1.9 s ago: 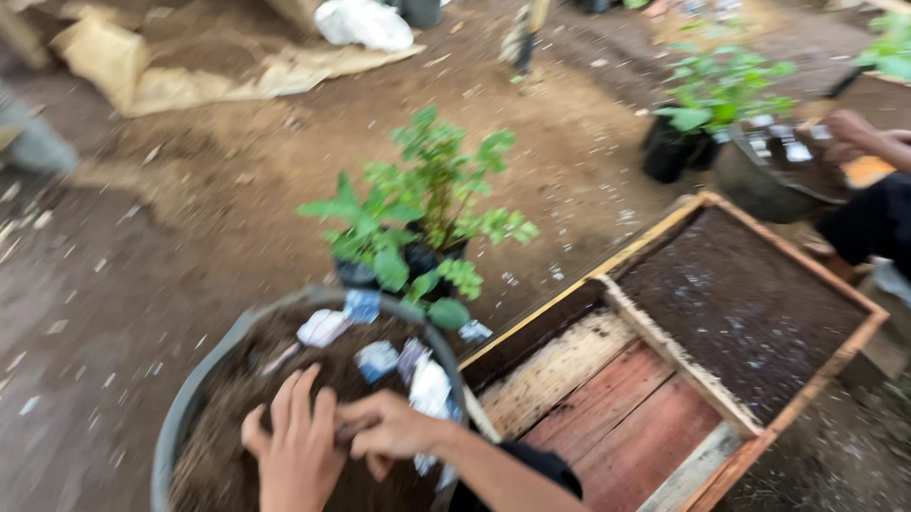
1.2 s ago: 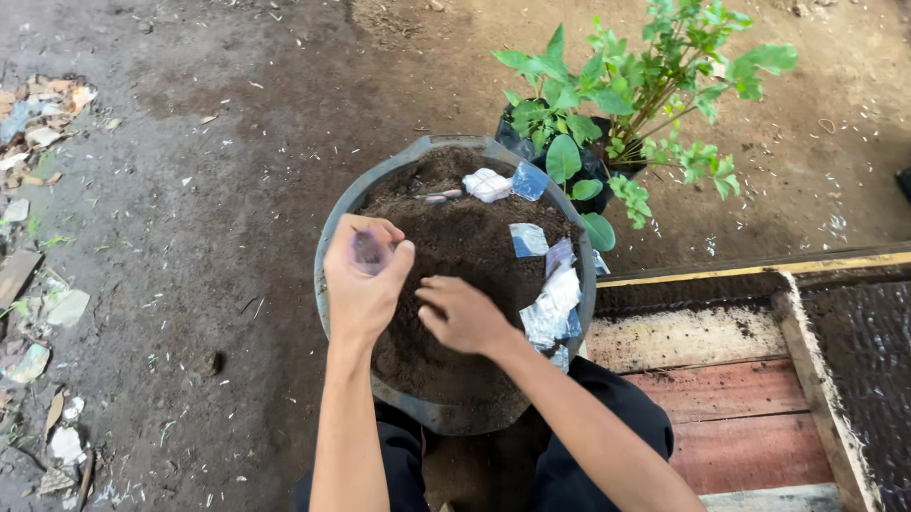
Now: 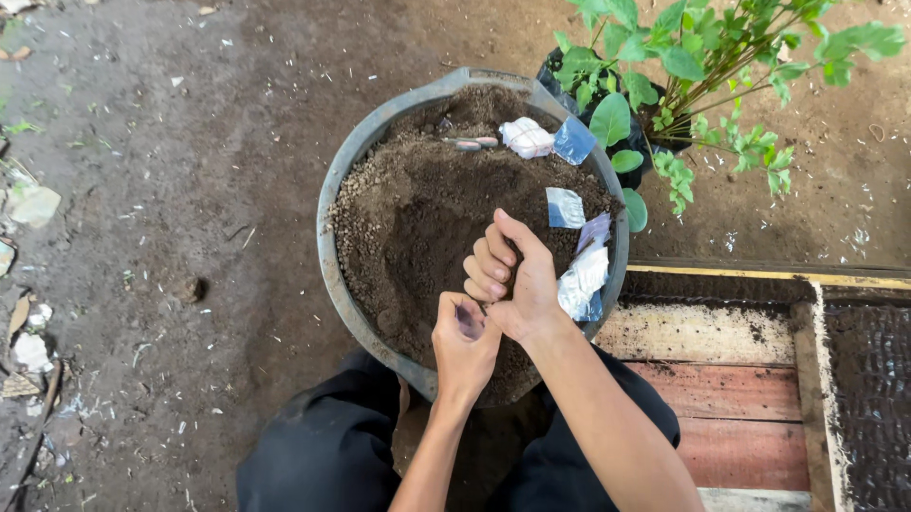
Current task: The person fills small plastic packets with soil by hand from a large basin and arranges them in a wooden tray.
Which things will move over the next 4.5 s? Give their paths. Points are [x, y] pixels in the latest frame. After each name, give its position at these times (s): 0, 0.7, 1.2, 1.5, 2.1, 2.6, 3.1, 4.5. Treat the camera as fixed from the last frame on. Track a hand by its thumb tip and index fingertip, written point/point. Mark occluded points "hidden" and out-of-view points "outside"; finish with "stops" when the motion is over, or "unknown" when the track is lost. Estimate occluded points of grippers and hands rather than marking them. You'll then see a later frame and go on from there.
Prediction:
left hand: [493, 317]/[477, 316] [498, 322]/[483, 319] [502, 315]/[484, 309] [503, 319]/[485, 301] [510, 318]/[485, 298] [500, 329]/[485, 298] [499, 330]/[485, 298] [501, 337]/[481, 293]
right hand: [498, 209]/[517, 263] [506, 212]/[509, 278] [508, 218]/[513, 282] [511, 220]/[522, 279] [527, 214]/[525, 283] [537, 214]/[520, 287] [543, 214]/[522, 286] [532, 241]/[503, 305]

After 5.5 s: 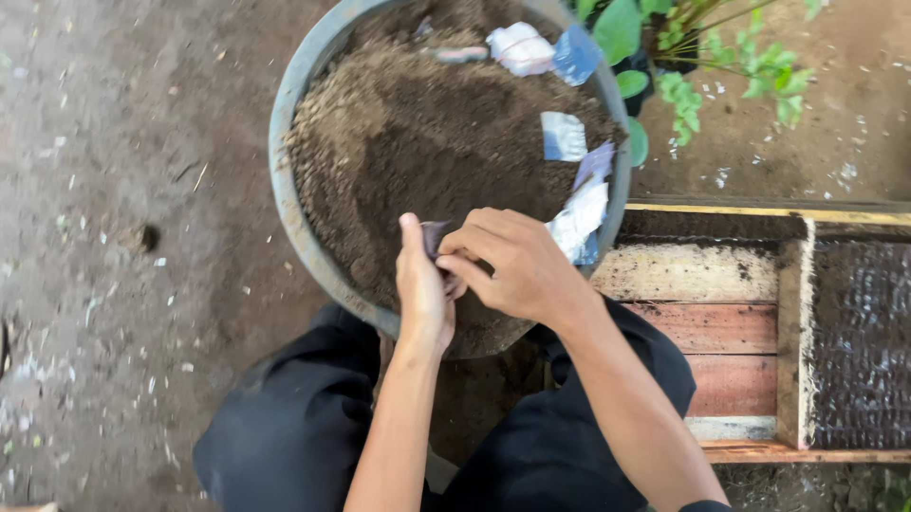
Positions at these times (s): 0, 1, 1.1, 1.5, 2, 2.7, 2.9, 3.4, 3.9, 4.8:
small purple plastic packet with soil: [438, 239] [397, 261] [434, 267] [461, 264] [466, 262] [447, 250] [480, 242] [634, 256] [602, 247] [606, 243]
left hand: [408, 219]/[454, 237] [361, 235]/[409, 237] [401, 234]/[440, 248] [429, 236]/[476, 252] [425, 235]/[476, 248] [388, 233]/[436, 231] [376, 236]/[456, 212] [457, 241]/[375, 205] [448, 244]/[366, 208] [404, 246]/[339, 218]
right hand: [442, 254]/[444, 252] [493, 154]/[478, 217] [536, 131]/[543, 179] [539, 130]/[516, 218] [517, 164]/[480, 255] [426, 283]/[430, 231] [470, 260]/[477, 223] [621, 255]/[622, 269] [594, 235]/[593, 238] [634, 238]/[607, 235]

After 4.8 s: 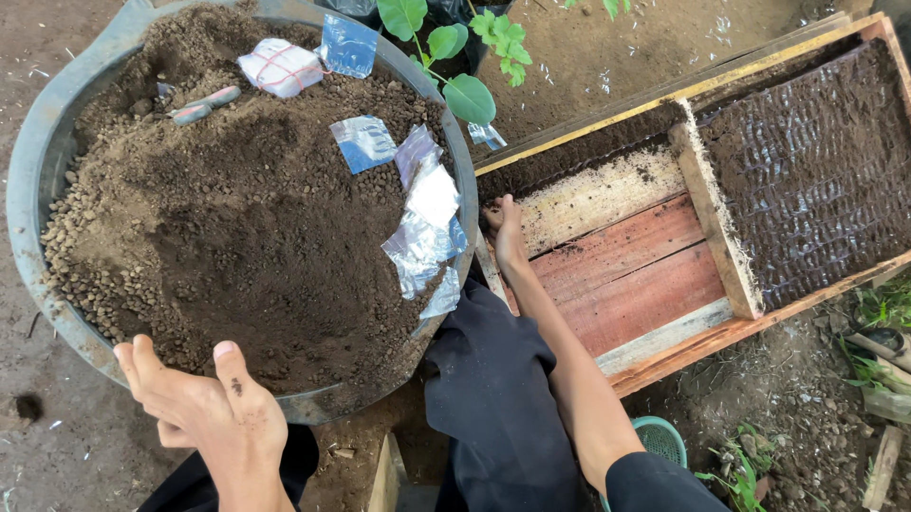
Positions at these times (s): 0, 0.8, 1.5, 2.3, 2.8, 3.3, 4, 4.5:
small clear plastic packet: [363, 144] [363, 144] [280, 259] [279, 257] [293, 238] [296, 197] [260, 213] [262, 243]
left hand: [221, 345]/[141, 344] [259, 336]/[202, 328] [180, 324]/[206, 269] [189, 276]/[185, 227] [227, 258]/[221, 219] [215, 269]/[119, 186] [243, 318]/[99, 211] [228, 265]/[227, 251]
right hand: [511, 198]/[494, 200] [404, 171]/[385, 136] [262, 276]/[248, 277] [245, 290]/[225, 221] [256, 269]/[252, 261] [296, 234]/[283, 199] [299, 281]/[256, 201] [294, 272]/[258, 241]

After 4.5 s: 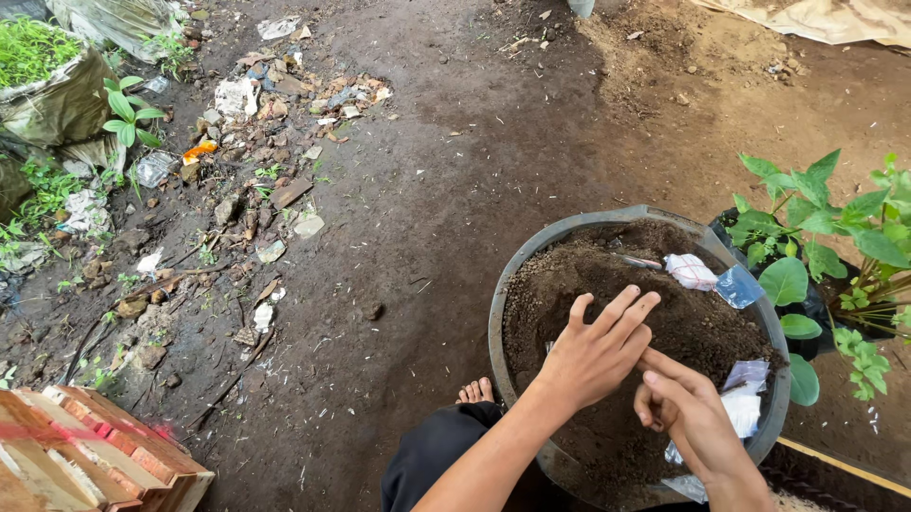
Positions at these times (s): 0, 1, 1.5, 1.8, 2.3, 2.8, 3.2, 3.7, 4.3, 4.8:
small clear plastic packet: [610, 344] [561, 364] [633, 335] [644, 332] [653, 347] [662, 337] [660, 332] [636, 335] [637, 340] [631, 357]
left hand: [640, 343]/[638, 336] [527, 344]/[540, 301] [661, 339]/[640, 315] [654, 314]/[642, 329] [665, 326]/[652, 335] [674, 322]/[667, 303] [662, 321]/[658, 289] [659, 358]/[667, 298] [642, 309]/[644, 325] [654, 317]/[651, 333]
right hand: [646, 374]/[629, 343] [570, 360]/[573, 353] [653, 345]/[662, 344] [682, 350]/[701, 357] [673, 355]/[698, 316] [669, 344]/[696, 337] [663, 345]/[662, 337] [653, 353]/[645, 325] [633, 374]/[621, 340] [620, 374]/[605, 351]

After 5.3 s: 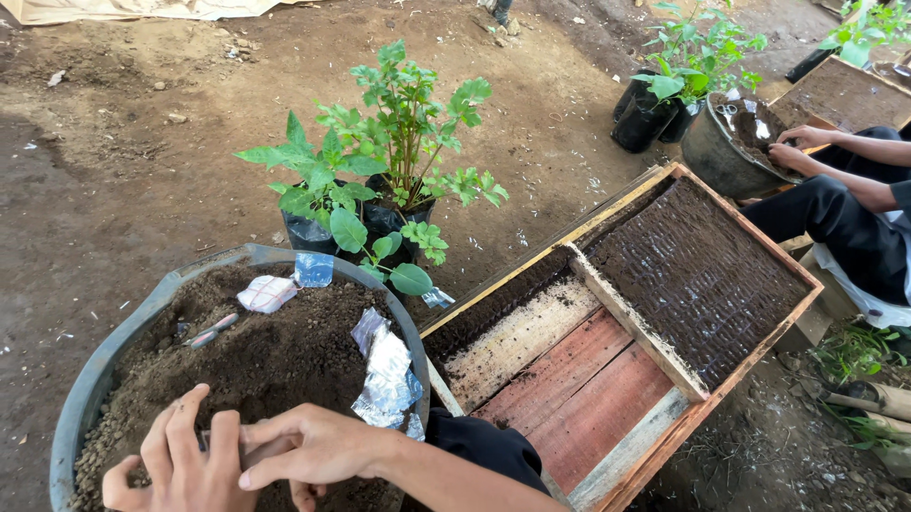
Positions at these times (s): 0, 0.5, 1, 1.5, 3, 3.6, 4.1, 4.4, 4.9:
small clear plastic packet: [228, 445] [234, 436] [232, 421] [225, 428] [247, 414] [261, 420] [263, 401] [262, 406] [301, 324]
left hand: [206, 420]/[231, 437] [219, 433]/[207, 442] [257, 454]/[220, 391] [208, 404]/[173, 390] [201, 422]/[179, 418] [210, 424]/[191, 416] [231, 419]/[196, 409] [233, 417]/[203, 404] [165, 422]/[147, 415]
right hand: [246, 484]/[219, 458] [247, 436]/[229, 430] [241, 442]/[223, 415] [251, 421]/[229, 403] [312, 343]/[253, 403] [286, 427]/[254, 410] [288, 392]/[270, 376] [261, 424]/[247, 382] [348, 287]/[346, 266]

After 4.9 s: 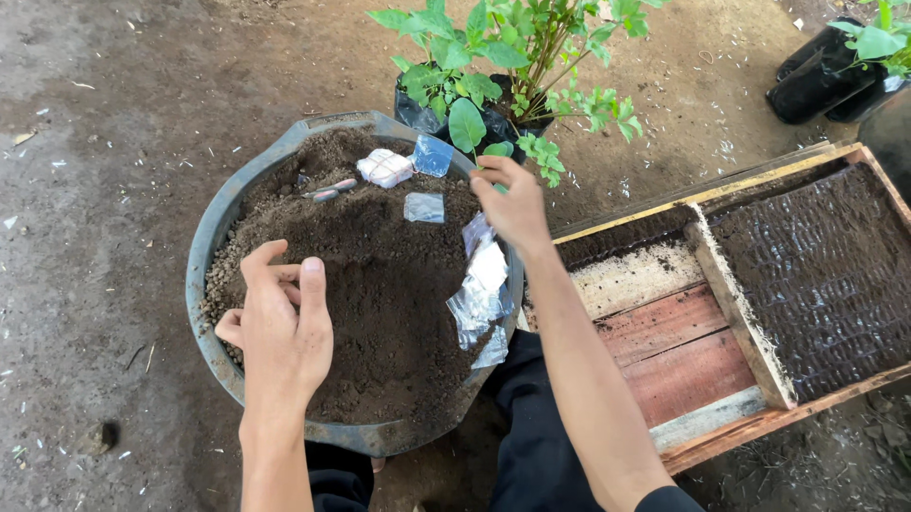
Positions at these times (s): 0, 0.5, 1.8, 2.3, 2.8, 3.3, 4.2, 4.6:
small purple translucent plastic packet: [478, 232] [474, 231] [386, 243] [341, 231] [361, 264] [390, 259] [393, 244] [421, 276]
small bluish translucent plastic packet: hidden hidden [413, 271] [398, 262] [448, 228] stops
left hand: [310, 261]/[286, 251] [294, 273]/[279, 258] [400, 246]/[398, 260] [337, 235]/[358, 230] [356, 251]/[371, 272] [385, 255]/[388, 235] [403, 258]/[381, 227] [402, 268]/[400, 268]
right hand: [471, 182]/[472, 160] [470, 221]/[465, 212] [424, 247]/[420, 223] [415, 255]/[415, 229] [418, 241]/[407, 210] [419, 274]/[421, 210] [415, 261]/[425, 197] [437, 286]/[453, 269]

